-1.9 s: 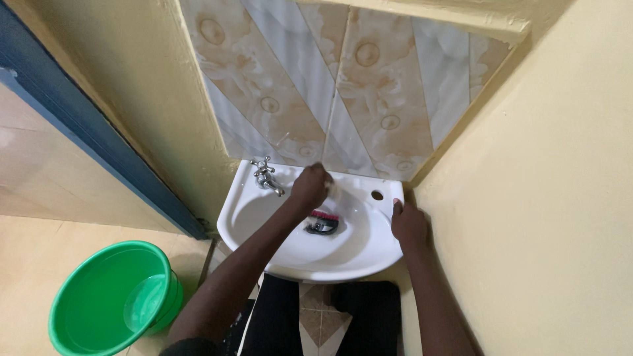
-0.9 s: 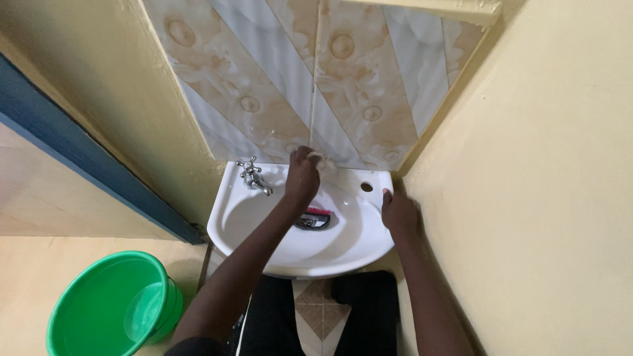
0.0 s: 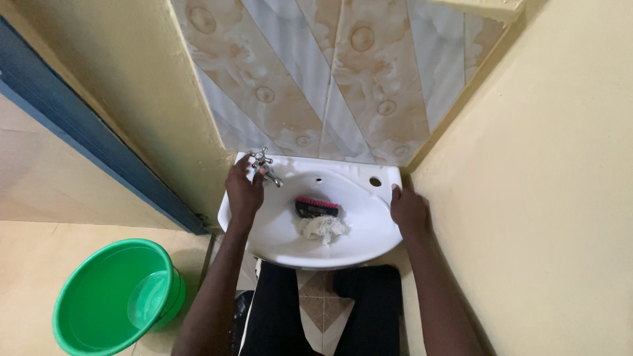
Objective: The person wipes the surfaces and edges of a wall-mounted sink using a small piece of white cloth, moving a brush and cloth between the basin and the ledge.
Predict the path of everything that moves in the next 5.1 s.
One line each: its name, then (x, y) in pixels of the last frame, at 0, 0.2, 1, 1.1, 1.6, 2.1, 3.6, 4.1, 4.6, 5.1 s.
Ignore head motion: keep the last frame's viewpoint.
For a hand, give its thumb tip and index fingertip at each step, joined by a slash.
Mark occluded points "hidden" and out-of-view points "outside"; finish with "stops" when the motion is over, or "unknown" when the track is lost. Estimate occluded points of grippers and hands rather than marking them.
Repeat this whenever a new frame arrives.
left hand: (256, 166)/(245, 154) (263, 163)/(254, 170) (278, 181)/(287, 184) (289, 182)/(293, 183) (291, 183)/(291, 187) (316, 208)/(314, 210) (298, 110)/(276, 138) (280, 95)/(248, 111) (250, 47)/(208, 53) (269, 115)/(264, 140)

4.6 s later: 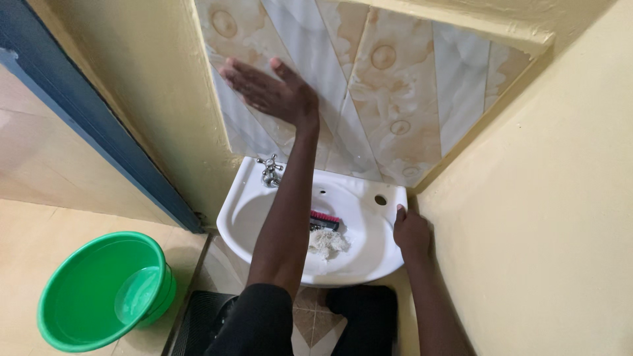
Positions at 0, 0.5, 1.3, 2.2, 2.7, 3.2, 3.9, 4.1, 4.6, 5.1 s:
small white cloth: (327, 242) (327, 242) (327, 242) (327, 242) (327, 242) (327, 242) (347, 264) (361, 274) (359, 279) (374, 274)
left hand: (272, 60)/(229, 61) (281, 126)/(274, 150) (389, 204)/(365, 170) (299, 199)/(299, 201) (263, 167)/(265, 168) (260, 154)/(260, 162) (367, 272)/(352, 249) (367, 280)/(359, 264) (371, 278)/(363, 262) (304, 255)/(289, 252)

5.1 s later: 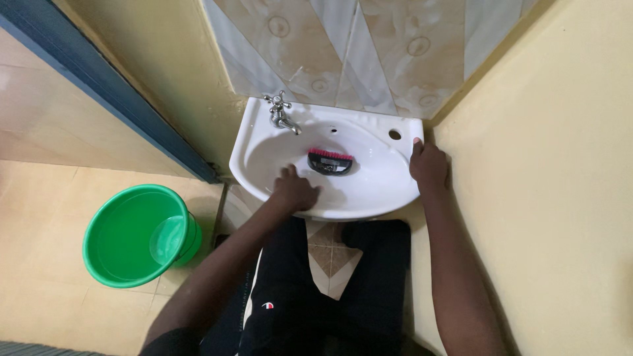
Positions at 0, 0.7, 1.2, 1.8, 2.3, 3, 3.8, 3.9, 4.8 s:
small white cloth: (392, 192) (412, 184) (437, 140) (390, 121) (348, 105) (369, 139) (391, 175) (380, 187) (359, 191)
left hand: (320, 189)/(305, 188) (403, 199)/(406, 182) (423, 162)/(430, 156) (351, 127)/(348, 116) (354, 130)/(357, 114) (339, 130)/(323, 98) (412, 188)/(400, 162) (388, 192)/(380, 197) (359, 190)/(357, 185)
right hand: (417, 139)/(420, 153) (429, 135)/(421, 148) (456, 139)/(434, 133) (429, 133)/(421, 146) (428, 134)/(422, 149) (427, 131)/(423, 149) (416, 136)/(422, 149) (414, 136)/(421, 150) (409, 149)/(425, 146)

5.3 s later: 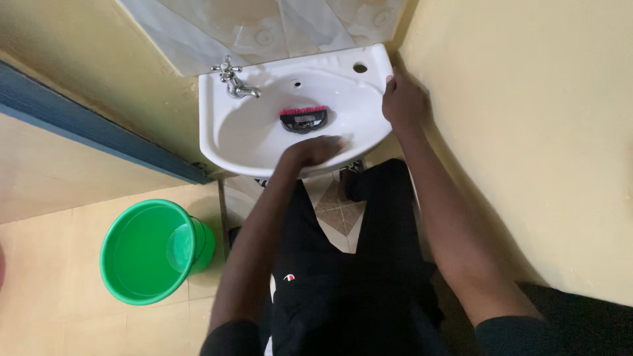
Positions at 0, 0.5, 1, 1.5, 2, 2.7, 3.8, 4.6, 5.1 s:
small white cloth: (341, 144) (314, 167) (366, 143) (365, 147) (363, 137) hidden (362, 140) (356, 110) hidden
left hand: (346, 142)/(342, 141) (320, 172)/(317, 171) (362, 146)/(359, 145) (363, 149)/(359, 150) (342, 147)/(337, 149) (271, 153)/(262, 164) (355, 155)/(355, 157) (372, 129)/(366, 127) (345, 85)/(336, 86)
right hand: (390, 79)/(396, 71) (394, 79)/(399, 70) (393, 79)/(395, 80) (392, 89)/(394, 97) (392, 76)/(397, 88) (395, 75)/(400, 91) (394, 76)/(400, 92) (405, 73)/(402, 88) (403, 73)/(400, 91)

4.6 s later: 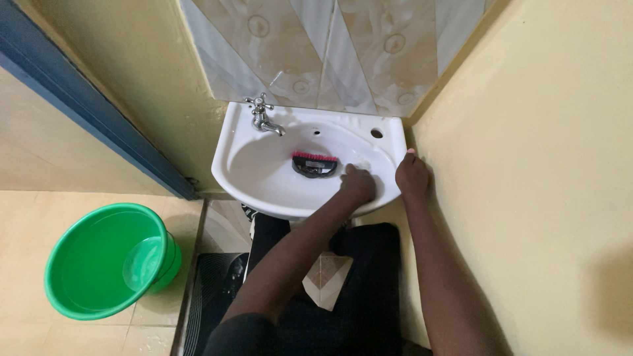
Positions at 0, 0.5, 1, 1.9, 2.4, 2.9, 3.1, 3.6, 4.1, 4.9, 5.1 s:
small white cloth: (360, 168) hidden hidden (369, 159) (380, 170) (400, 157) (352, 167) (380, 172) (319, 175) (393, 154) (402, 139)
left hand: (371, 189)/(365, 186) (356, 144)/(347, 142) (345, 140)/(335, 132) (355, 165)/(357, 148) (367, 180)/(370, 169) (391, 173)/(389, 164) (355, 175)/(355, 168) (367, 177)/(367, 170) (354, 176)/(354, 171) (385, 170)/(385, 152) (392, 152)/(400, 140)

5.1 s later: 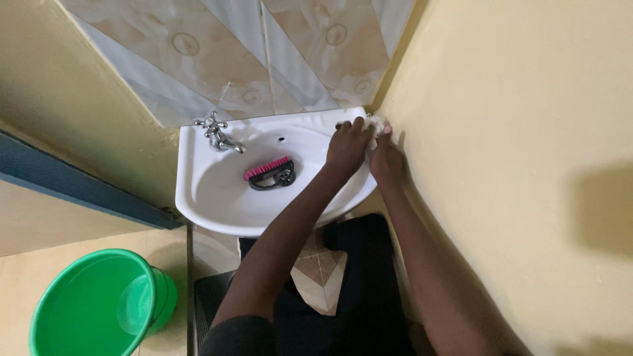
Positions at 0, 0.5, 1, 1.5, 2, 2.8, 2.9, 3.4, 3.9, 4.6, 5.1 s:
small white cloth: (374, 127) (312, 116) (360, 153) (341, 133) (308, 173) (292, 159) (276, 160) (283, 163) (271, 163) (297, 164) (326, 170)
left hand: (366, 142)/(372, 128) (314, 131)/(304, 130) (341, 172)/(348, 144) (335, 157)/(332, 131) (343, 164)/(361, 138) (287, 146)/(258, 124) (299, 158)/(268, 125) (278, 142)/(240, 124) (277, 142)/(253, 119) (273, 142)/(237, 127) (323, 187)/(321, 170)
right hand: (386, 128)/(376, 140) (385, 126)/(378, 143) (385, 128)/(375, 148) (386, 127)/(379, 144) (385, 127)/(382, 138) (387, 127)/(380, 152) (386, 126)/(382, 150) (385, 126)/(380, 151) (383, 124)/(377, 151) (383, 124)/(377, 150) (382, 128)/(379, 140)

